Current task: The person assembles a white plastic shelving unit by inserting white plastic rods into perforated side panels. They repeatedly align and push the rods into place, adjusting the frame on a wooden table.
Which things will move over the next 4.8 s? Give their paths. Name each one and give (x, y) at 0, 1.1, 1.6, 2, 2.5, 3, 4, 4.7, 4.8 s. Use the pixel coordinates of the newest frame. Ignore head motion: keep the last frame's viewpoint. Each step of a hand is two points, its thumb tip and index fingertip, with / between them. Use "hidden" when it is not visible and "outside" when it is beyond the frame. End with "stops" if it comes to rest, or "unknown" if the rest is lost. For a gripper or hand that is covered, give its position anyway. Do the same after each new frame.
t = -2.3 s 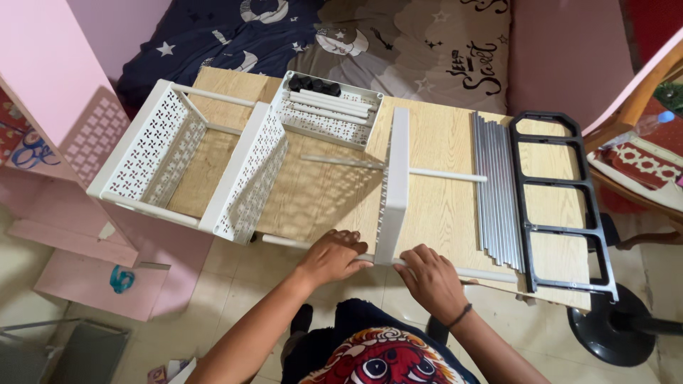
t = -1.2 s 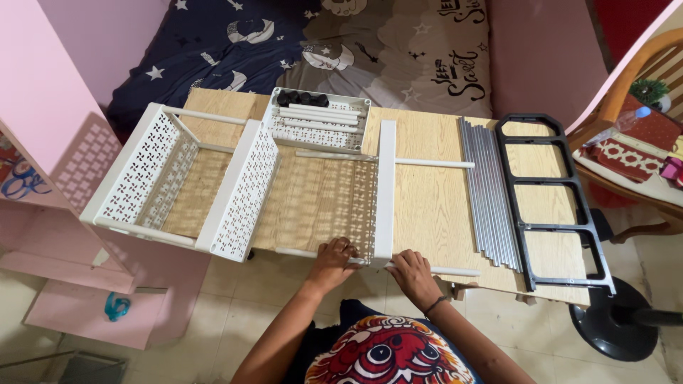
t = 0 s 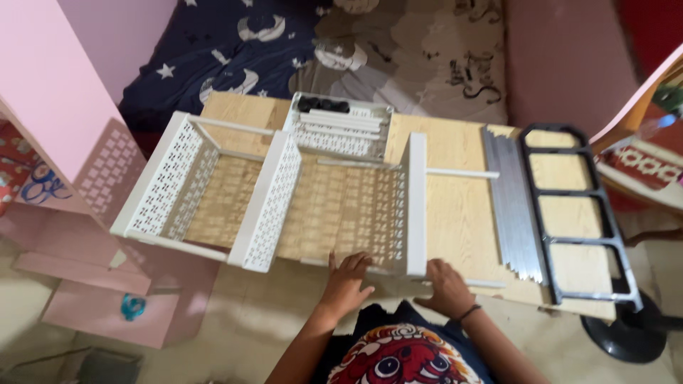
white plastic rod: (340, 133) (340, 133) (340, 133) (345, 137) (355, 139) (366, 202) (353, 264) (350, 258) (350, 259)
left hand: (371, 288)/(370, 261) (375, 226)/(375, 214) (368, 166)/(371, 160) (365, 155)/(374, 145) (373, 148)/(378, 142) (389, 212)/(392, 200) (386, 280)/(391, 268) (389, 274)/(393, 264) (389, 275)/(393, 265)
right hand: (416, 299)/(423, 264) (419, 216)/(418, 198) (415, 217)/(416, 197) (415, 220)/(417, 198) (414, 222)/(417, 202) (418, 234)/(429, 200) (428, 247)/(430, 225) stops

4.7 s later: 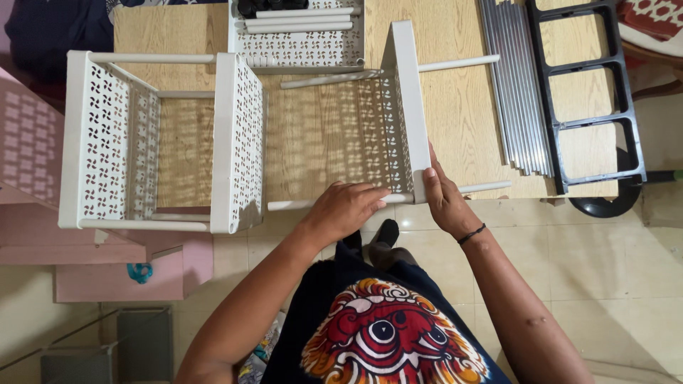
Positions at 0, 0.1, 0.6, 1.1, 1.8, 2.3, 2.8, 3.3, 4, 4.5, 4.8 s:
left hand: (385, 206)/(388, 193) (385, 207)/(388, 194) (388, 203)/(388, 192) (399, 199)/(386, 209) (394, 210)/(386, 192) (405, 196)/(388, 203) (401, 203)/(389, 189) (400, 204)/(382, 202) (396, 208)/(387, 191) (397, 205)/(383, 193) (403, 199)/(382, 206)

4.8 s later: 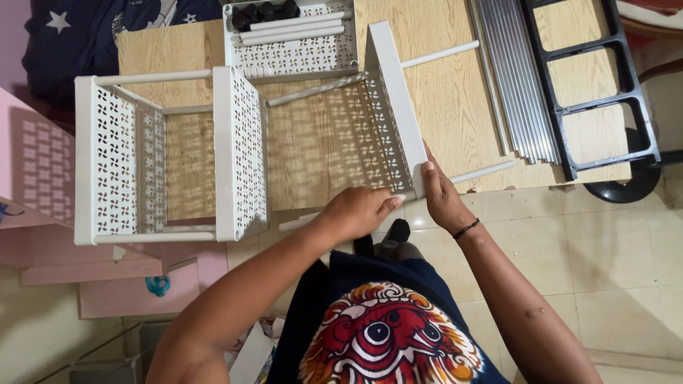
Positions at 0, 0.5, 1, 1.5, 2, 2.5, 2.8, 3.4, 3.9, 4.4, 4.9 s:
left hand: (402, 200)/(382, 208) (397, 207)/(385, 192) (405, 203)/(386, 200) (408, 199)/(389, 205) (404, 211)/(390, 198) (412, 199)/(391, 207) (410, 198)/(390, 206) (405, 203)/(387, 200) (409, 199)/(391, 210) (402, 209)/(389, 200) (411, 199)/(392, 208)

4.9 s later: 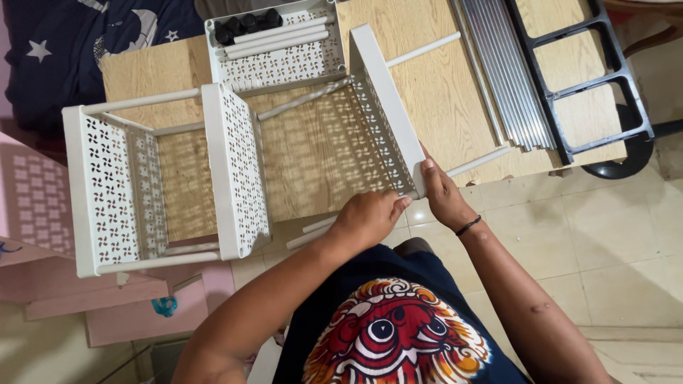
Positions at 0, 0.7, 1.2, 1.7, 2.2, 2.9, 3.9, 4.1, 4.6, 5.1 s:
left hand: (410, 201)/(392, 211) (405, 212)/(394, 204) (416, 200)/(396, 211) (413, 203)/(397, 198) (411, 202)/(393, 200) (413, 203)/(396, 201) (418, 196)/(398, 210) (417, 196)/(395, 210) (412, 200)/(404, 197) (413, 197)/(400, 195)

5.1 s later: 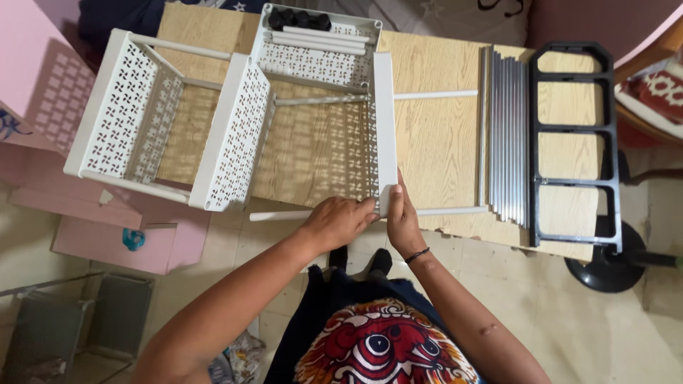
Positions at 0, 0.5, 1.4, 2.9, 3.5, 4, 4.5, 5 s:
white perforated tray with attached rods: (382, 135) (381, 141) (379, 153) stops
left hand: (375, 217)/(366, 212) (345, 225)/(339, 211) (342, 228)/(327, 224) (358, 222)/(342, 224) (350, 226)/(344, 214) (359, 226)/(342, 222) (359, 221)/(344, 216) (359, 225)/(349, 215)
right hand: (397, 187)/(395, 167) (391, 191)/(406, 164) (387, 170)/(403, 142) stops

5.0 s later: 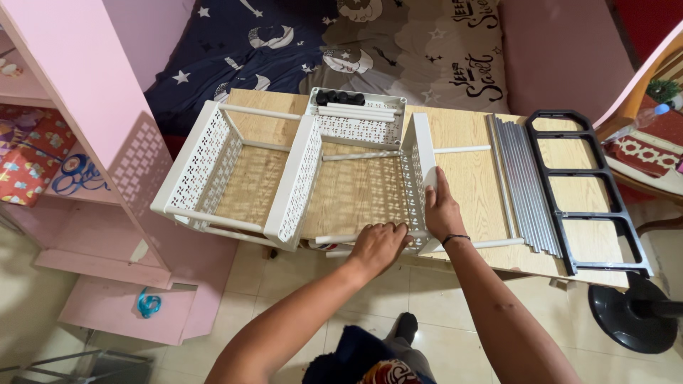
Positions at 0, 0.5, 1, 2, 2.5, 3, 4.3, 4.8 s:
left hand: (412, 238)/(400, 233) (415, 237)/(399, 237) (400, 242)/(391, 233) (399, 238)/(380, 241) (402, 238)/(388, 232) (407, 238)/(386, 241) (405, 228)/(388, 238) (408, 228)/(397, 228)
right hand: (430, 187)/(440, 167) (430, 188)/(441, 166) (429, 188)/(439, 167) (429, 188)/(439, 167) (429, 188)/(439, 167) (428, 188)/(438, 167) (426, 195)/(441, 172) (422, 202)/(435, 179)

